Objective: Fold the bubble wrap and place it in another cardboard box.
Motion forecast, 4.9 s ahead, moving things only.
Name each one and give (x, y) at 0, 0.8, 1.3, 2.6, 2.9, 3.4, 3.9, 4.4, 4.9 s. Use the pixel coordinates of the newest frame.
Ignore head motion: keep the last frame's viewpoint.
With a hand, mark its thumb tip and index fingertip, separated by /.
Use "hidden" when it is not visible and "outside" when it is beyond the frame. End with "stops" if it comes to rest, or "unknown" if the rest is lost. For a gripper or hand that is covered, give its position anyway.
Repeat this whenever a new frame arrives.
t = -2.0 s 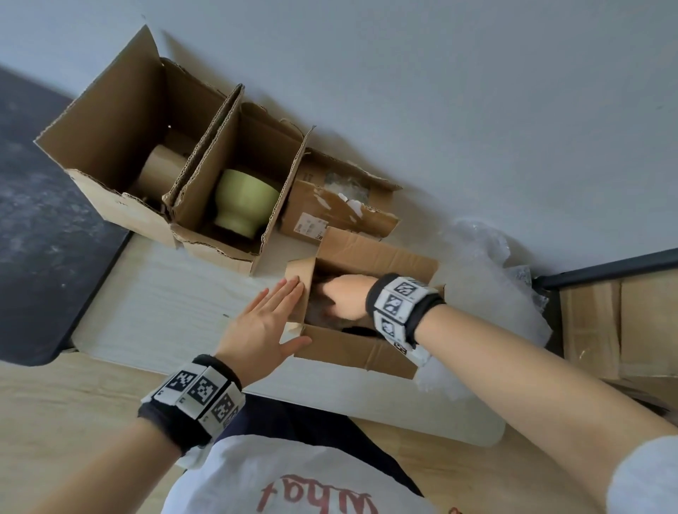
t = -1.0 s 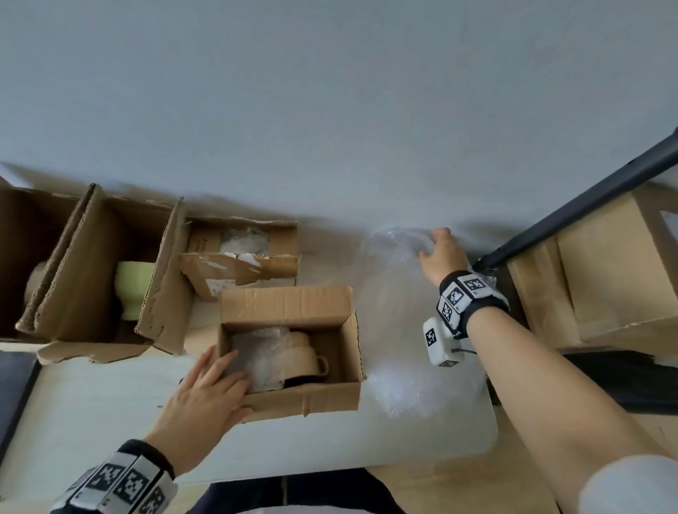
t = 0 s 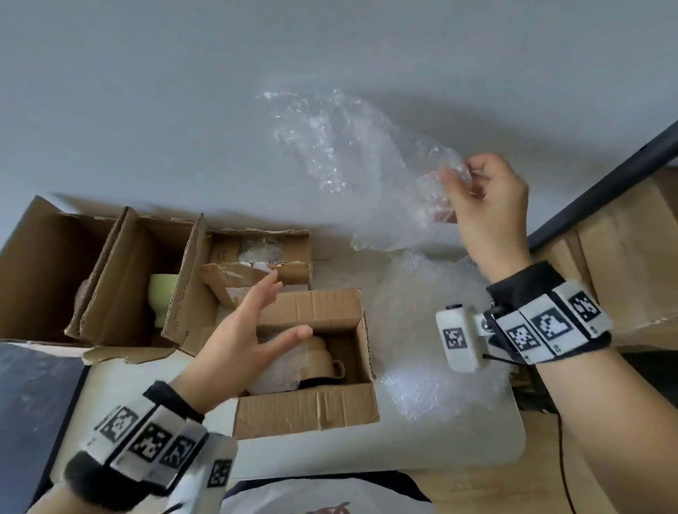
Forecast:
clear bubble wrap piece: (366, 170) (309, 288) (321, 268) (323, 301) (343, 296) (351, 340) (339, 356) (342, 347) (344, 363)
left hand: (308, 331)/(282, 268) (271, 268)/(274, 234) (298, 318)/(326, 292) (299, 307)/(299, 291) (281, 344)/(277, 318) (268, 406)/(263, 400) (265, 405)/(263, 403) (264, 405)/(260, 402) (266, 392)/(254, 412)
right hand: (444, 171)/(451, 173) (354, 276)/(374, 261) (327, 270)/(320, 270) (345, 299)/(346, 249) (358, 295)/(361, 294) (362, 376)/(356, 378) (333, 358)/(335, 354) (313, 358)/(332, 354) (324, 339)/(328, 350)

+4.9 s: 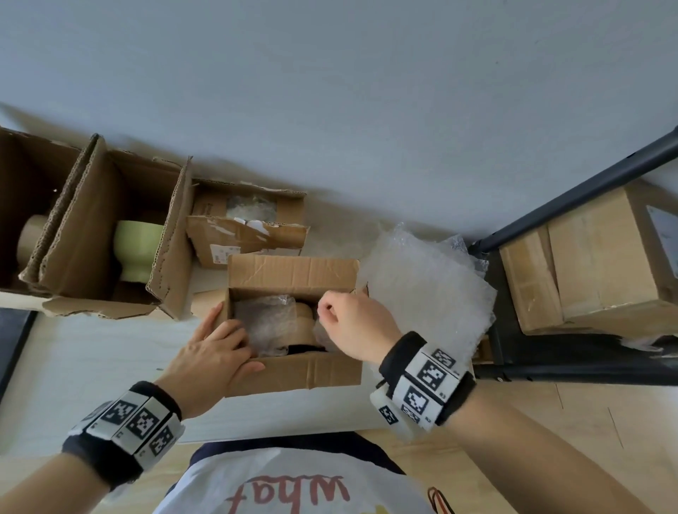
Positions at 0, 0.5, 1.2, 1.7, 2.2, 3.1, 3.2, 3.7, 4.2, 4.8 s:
crumpled bubble wrap piece: hidden (346, 237) (352, 207) (369, 211) (331, 259) (296, 256) (304, 254) (328, 289) (340, 268) (322, 281)
left hand: (263, 355)/(243, 374) (264, 362)/(252, 372) (262, 355)/(254, 368) (316, 264)/(295, 211) (288, 229)/(294, 241) (237, 209)/(284, 207) (247, 209)/(293, 210) (320, 261)/(295, 199) (325, 281)/(325, 258) (262, 340)/(262, 317)
right hand: (324, 305)/(326, 316) (357, 261)/(337, 260) (358, 216)/(361, 198) (413, 179)/(397, 161) (390, 216)/(358, 215) (367, 250)/(362, 217) (374, 234)/(341, 233) (332, 260)/(331, 250) (361, 300)/(341, 246) (360, 294)/(351, 286)

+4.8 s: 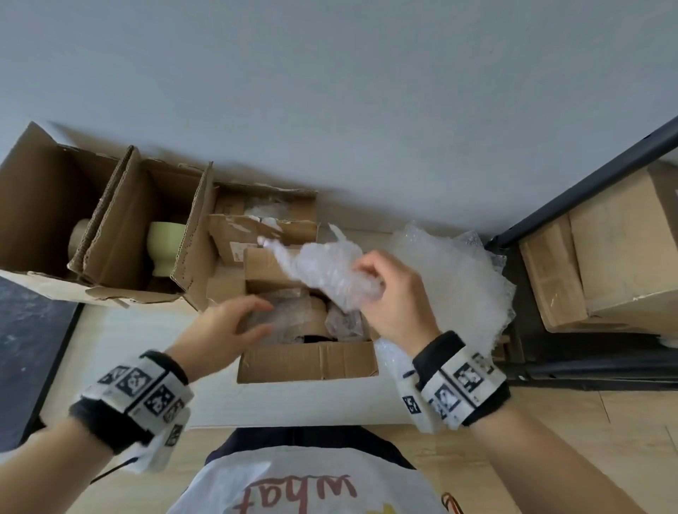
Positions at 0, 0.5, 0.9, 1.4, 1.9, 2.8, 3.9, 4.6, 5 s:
crumpled bubble wrap piece: (326, 269) (334, 300) (332, 304) (332, 312) (334, 310) (339, 315) stops
bubble wrap sheet: hidden (441, 294) (441, 294) (441, 294) (441, 294) (439, 304) (390, 237) (285, 227) (309, 243)
left hand: (273, 327)/(273, 306) (277, 352)/(265, 352) (278, 354)/(266, 349) (278, 351)/(266, 350) (278, 351)/(260, 357) (281, 350)/(256, 365) (385, 241)/(381, 209) (234, 204)/(264, 186) (229, 225)/(256, 216)
right hand: (364, 281)/(354, 273) (337, 320)/(337, 312) (343, 323)/(339, 332) (343, 311)/(338, 297) (350, 337)/(342, 344) (414, 317)/(417, 298) (374, 237)/(379, 222) (368, 239)/(351, 230) (398, 232)/(384, 220)

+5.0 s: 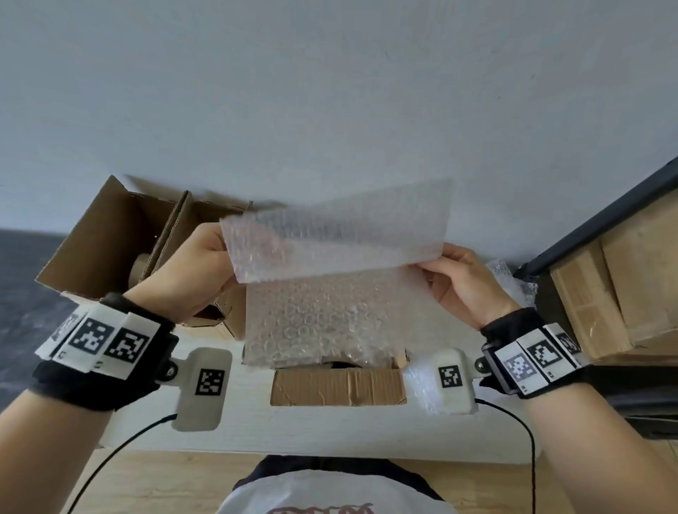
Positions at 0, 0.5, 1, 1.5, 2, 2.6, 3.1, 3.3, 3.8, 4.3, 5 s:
bubble wrap sheet: (337, 270) (350, 271) (348, 273) (354, 283) (359, 333) (350, 339) (355, 341) (355, 340) (353, 349) stops
left hand: (268, 255)/(292, 247) (307, 270)/(309, 243) (318, 234)/(339, 263) (315, 288)/(334, 272) (334, 358)/(341, 341) (347, 370)/(341, 367) (344, 368)/(336, 370) (345, 371)/(340, 368) (319, 358)/(321, 348) (324, 372)/(333, 352) (324, 363)/(333, 354)
right hand: (419, 259)/(404, 248) (397, 237)/(418, 202) (347, 306)/(342, 283) (383, 288)/(380, 284) (383, 356)/(373, 351) (371, 335)/(367, 326) (379, 361)/(386, 356) (374, 357)/(384, 359) (409, 326)/(390, 312) (442, 348)/(457, 318) (503, 307)/(505, 308)

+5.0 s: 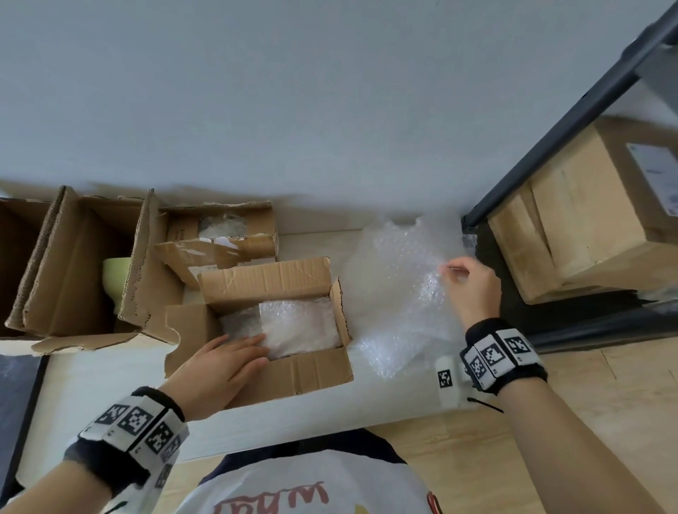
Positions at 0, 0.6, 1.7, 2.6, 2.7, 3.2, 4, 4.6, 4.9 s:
bubble wrap sheet: (408, 286) (290, 200) (160, 288) (239, 320) (243, 322) (242, 331) (255, 329) (252, 330) (246, 333)
left hand: (263, 357)/(276, 343) (295, 213)/(273, 170) (152, 260)/(149, 204) (209, 356)/(236, 333) (218, 345)/(243, 325) (236, 344)/(250, 319) (231, 354)/(246, 326) (212, 361)/(232, 364) (193, 357)/(220, 339)
right hand: (443, 266)/(445, 266) (351, 195)/(356, 193) (321, 242)/(309, 208) (326, 330)/(312, 316) (320, 325)/(308, 311) (308, 318)/(288, 300) (317, 334)/(307, 310) (335, 339)/(331, 343) (346, 332)/(318, 329)

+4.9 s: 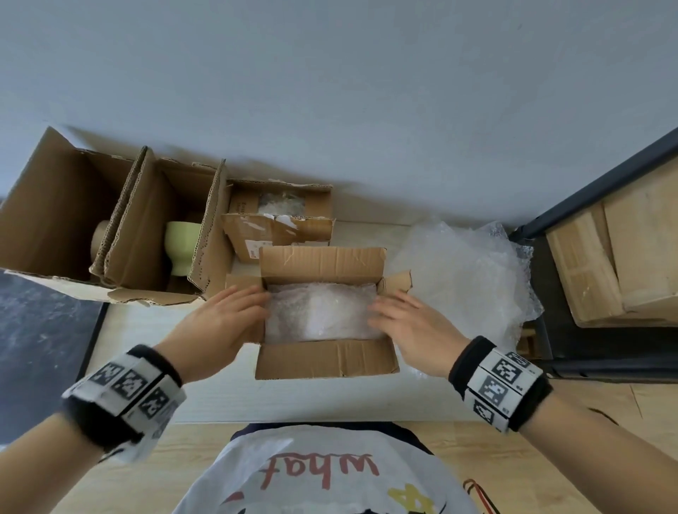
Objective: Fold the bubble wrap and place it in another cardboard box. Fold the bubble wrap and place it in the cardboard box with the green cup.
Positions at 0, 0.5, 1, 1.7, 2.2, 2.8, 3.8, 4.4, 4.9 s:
small cardboard box: (324, 314) (325, 312) (327, 313) (326, 301) (325, 314) (299, 278) (272, 278) (259, 281) (259, 281)
open cardboard box with green cup: (169, 232) (169, 232) (169, 232) (169, 232) (169, 232) (169, 232) (169, 232) (175, 245) (165, 289)
left hand: (248, 327)/(274, 314) (224, 355)/(241, 316) (263, 372)/(274, 318) (277, 331)/(265, 238) (265, 326)/(279, 299) (253, 293)/(260, 255) (147, 303)/(149, 320) (159, 310)/(161, 309) (124, 366)/(131, 360)
right hand: (395, 327)/(366, 319) (412, 346)/(391, 299) (382, 367)/(377, 313) (372, 334)/(394, 253) (369, 345)/(373, 299) (339, 304)/(346, 257) (272, 240)/(259, 223) (223, 221)/(208, 230) (194, 207)/(192, 187)

